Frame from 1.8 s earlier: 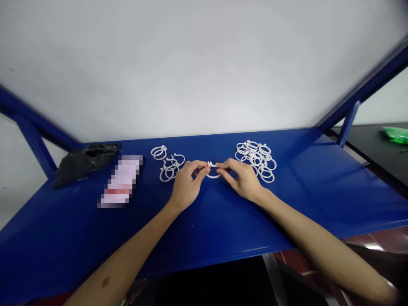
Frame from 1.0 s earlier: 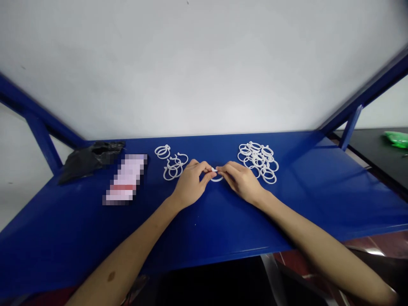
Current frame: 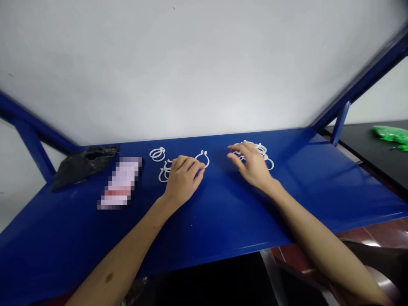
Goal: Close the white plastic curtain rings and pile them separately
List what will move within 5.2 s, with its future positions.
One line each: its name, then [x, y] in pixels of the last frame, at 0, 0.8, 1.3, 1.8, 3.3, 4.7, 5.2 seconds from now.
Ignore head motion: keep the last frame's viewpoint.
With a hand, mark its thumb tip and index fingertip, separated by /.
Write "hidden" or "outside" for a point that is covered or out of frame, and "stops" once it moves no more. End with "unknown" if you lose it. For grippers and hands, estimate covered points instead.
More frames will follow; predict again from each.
white plastic curtain ring: [202, 160] [211, 172] [212, 175] [249, 148] hidden hidden hidden
white plastic curtain ring: [171, 166] [171, 166] [171, 166] hidden [209, 174] stops
left hand: [203, 168]/[204, 168] [206, 169]/[207, 170] [206, 173]/[207, 174] [176, 169]/[179, 167] [204, 175]/[204, 170] [203, 168]/[207, 173] [202, 171]/[207, 175]
right hand: [232, 155]/[230, 148] [215, 170]/[212, 168] [213, 174]/[210, 176] [246, 149]/[242, 149] [211, 171]/[211, 171] [214, 172]/[214, 175] [215, 176]/[211, 179]

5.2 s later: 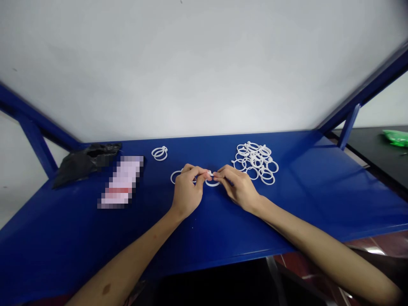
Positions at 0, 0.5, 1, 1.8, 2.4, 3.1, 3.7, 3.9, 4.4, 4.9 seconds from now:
white plastic curtain ring: [212, 178] [214, 177] [214, 180] [249, 152] hidden hidden hidden hidden hidden hidden
white plastic curtain ring: [177, 178] [177, 178] [177, 178] [195, 175] [210, 174] [212, 176] [259, 144] [254, 145] hidden hidden
white plastic curtain ring: hidden hidden hidden hidden hidden [178, 176] [179, 174] [182, 172] [201, 171] [212, 173]
left hand: [205, 172]/[210, 176] [206, 171]/[210, 177] [207, 175]/[211, 181] [192, 171]/[197, 164] [202, 168]/[205, 164] [206, 169]/[208, 175] [178, 170]/[182, 165] [180, 166]/[183, 167] [196, 166]/[197, 167] [208, 169]/[209, 166]
right hand: [218, 178]/[215, 180] [220, 176]/[215, 180] [221, 181]/[213, 184] [244, 147]/[241, 150] [224, 167]/[222, 158] [218, 177]/[212, 179] [255, 141]/[251, 138] [254, 140]/[252, 141] [235, 153]/[233, 149] [216, 170]/[215, 169]

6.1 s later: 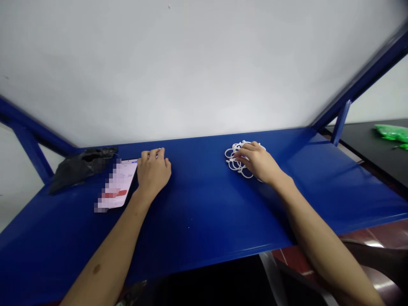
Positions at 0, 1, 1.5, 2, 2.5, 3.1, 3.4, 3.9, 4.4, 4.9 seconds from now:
white plastic curtain ring: hidden [181, 161] [201, 179] [203, 180] [202, 176] [203, 171] [203, 173] [205, 169] [204, 175] [214, 166]
white plastic curtain ring: hidden [177, 158] [200, 168] [202, 171] [198, 171] [187, 171] stops
left hand: [169, 158]/[166, 149] [172, 157]/[173, 148] [195, 165]/[196, 161] [202, 172]/[200, 165] [198, 170]/[198, 164] [187, 161]/[190, 161] [199, 166]/[202, 166] [201, 170]/[202, 164] [200, 170]/[203, 175] [201, 169]/[204, 166]
right hand: [238, 156]/[235, 158] [220, 169]/[215, 164] [202, 188]/[207, 179] [207, 182]/[206, 178] [209, 176]/[207, 176] [214, 174]/[210, 174] [217, 175]/[209, 178] [212, 174]/[209, 164] [211, 176]/[209, 176] [219, 167]/[213, 168]

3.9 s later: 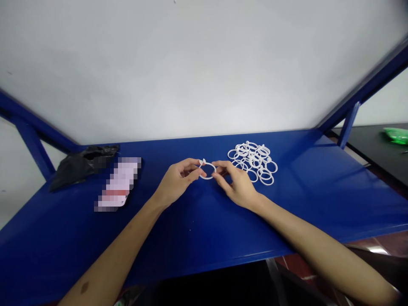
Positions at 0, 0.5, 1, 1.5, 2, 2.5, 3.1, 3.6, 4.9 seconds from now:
white plastic curtain ring: [208, 170] [208, 177] [218, 167] [262, 147] hidden hidden hidden hidden hidden
white plastic curtain ring: [190, 171] [190, 171] [190, 171] [189, 173] [193, 173] [206, 172] [207, 176] [206, 176] [253, 150]
left hand: [204, 171]/[205, 165] [203, 171]/[205, 177] [203, 170]/[207, 167] [187, 169]/[187, 166] [193, 167]/[193, 165] [203, 169]/[200, 165] [208, 172]/[207, 173] [207, 172]/[209, 172] [202, 175]/[195, 165]
right hand: [215, 176]/[212, 165] [214, 177]/[212, 178] [222, 168]/[216, 169] [259, 143]/[257, 142] [255, 142]/[255, 138] [214, 178]/[213, 171] [215, 177]/[212, 178] [215, 178]/[210, 176] [249, 149]/[248, 149]

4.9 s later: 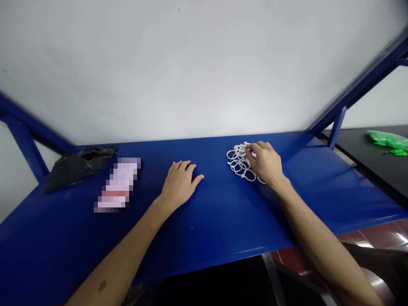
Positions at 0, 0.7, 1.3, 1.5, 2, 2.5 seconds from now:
right hand: [247, 149]/[246, 150] [237, 153]/[232, 150] stops

